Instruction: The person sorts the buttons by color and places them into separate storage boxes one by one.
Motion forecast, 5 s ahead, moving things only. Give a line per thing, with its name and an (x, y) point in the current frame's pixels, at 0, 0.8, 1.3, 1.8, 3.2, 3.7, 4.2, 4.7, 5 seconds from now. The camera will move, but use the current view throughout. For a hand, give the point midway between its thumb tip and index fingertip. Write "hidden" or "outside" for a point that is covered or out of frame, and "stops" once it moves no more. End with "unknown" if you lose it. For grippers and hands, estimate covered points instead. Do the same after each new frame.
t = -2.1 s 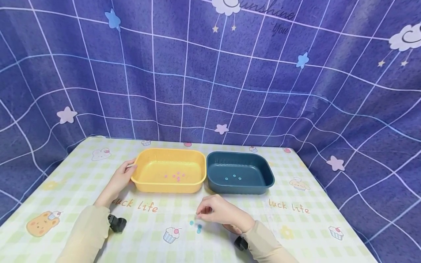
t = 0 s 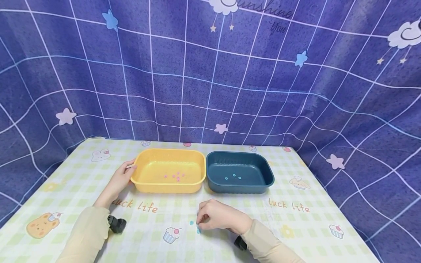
small turquoise button: (199, 226) (195, 222) (197, 209) (205, 189) (225, 172) (230, 172) (232, 173) stops
right hand: (194, 226) (191, 222) (193, 210) (200, 190) (220, 173) (225, 172) (228, 173) stops

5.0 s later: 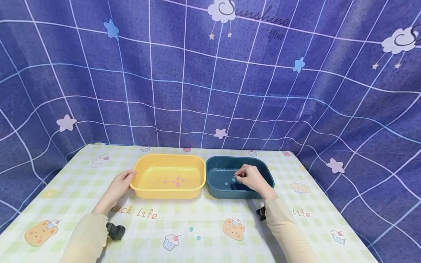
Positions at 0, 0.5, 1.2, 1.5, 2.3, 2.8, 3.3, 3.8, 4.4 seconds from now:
small turquoise button: (235, 178) (232, 186) stops
right hand: (230, 177) (231, 177) (223, 176) (217, 178) (195, 192) (188, 200) (183, 212) (183, 213) (186, 221)

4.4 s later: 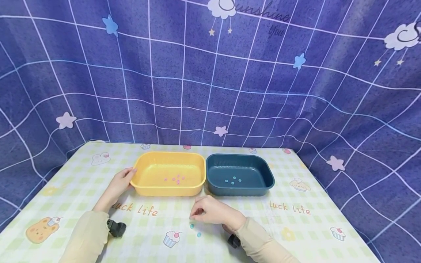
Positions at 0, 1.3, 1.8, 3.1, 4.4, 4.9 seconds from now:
small turquoise button: (191, 226) (191, 226) (191, 225) (190, 215) (206, 184) (213, 179)
right hand: (187, 218) (188, 224) (187, 224) (187, 214) (201, 186) (209, 180)

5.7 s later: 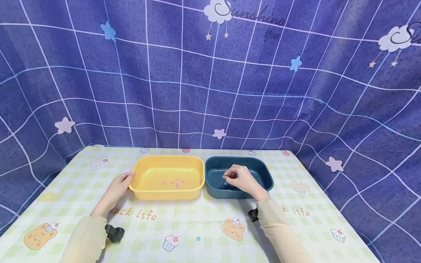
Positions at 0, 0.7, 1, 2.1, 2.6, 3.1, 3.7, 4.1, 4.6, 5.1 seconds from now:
small turquoise button: (224, 177) (232, 177) (235, 177) (240, 177) (240, 177) (237, 183) stops
right hand: (220, 178) (227, 178) (230, 178) (236, 178) (235, 177) (232, 182) (234, 182) (227, 180) (211, 187) (199, 198)

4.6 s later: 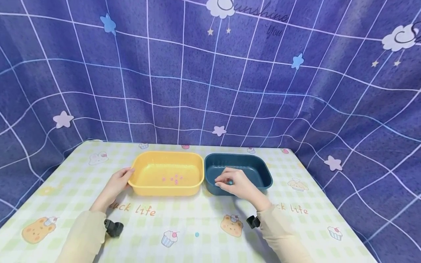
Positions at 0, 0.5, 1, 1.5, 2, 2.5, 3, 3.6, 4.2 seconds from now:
right hand: (211, 184) (198, 195) (189, 208) (184, 216) (184, 220) (186, 225) (189, 229) (191, 233) (191, 232)

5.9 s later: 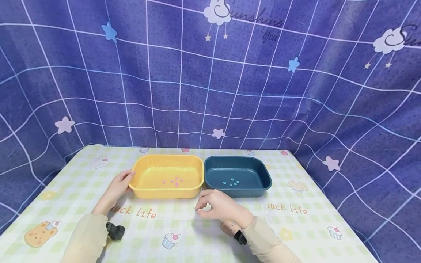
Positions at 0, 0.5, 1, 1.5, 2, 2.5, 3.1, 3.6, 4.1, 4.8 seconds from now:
small turquoise button: (196, 211) (207, 192) (209, 202) (209, 202) (209, 202) (209, 202) (209, 206) (208, 210) stops
right hand: (192, 212) (202, 194) (212, 185) (209, 190) (204, 197) (203, 202) (206, 208) (204, 212) stops

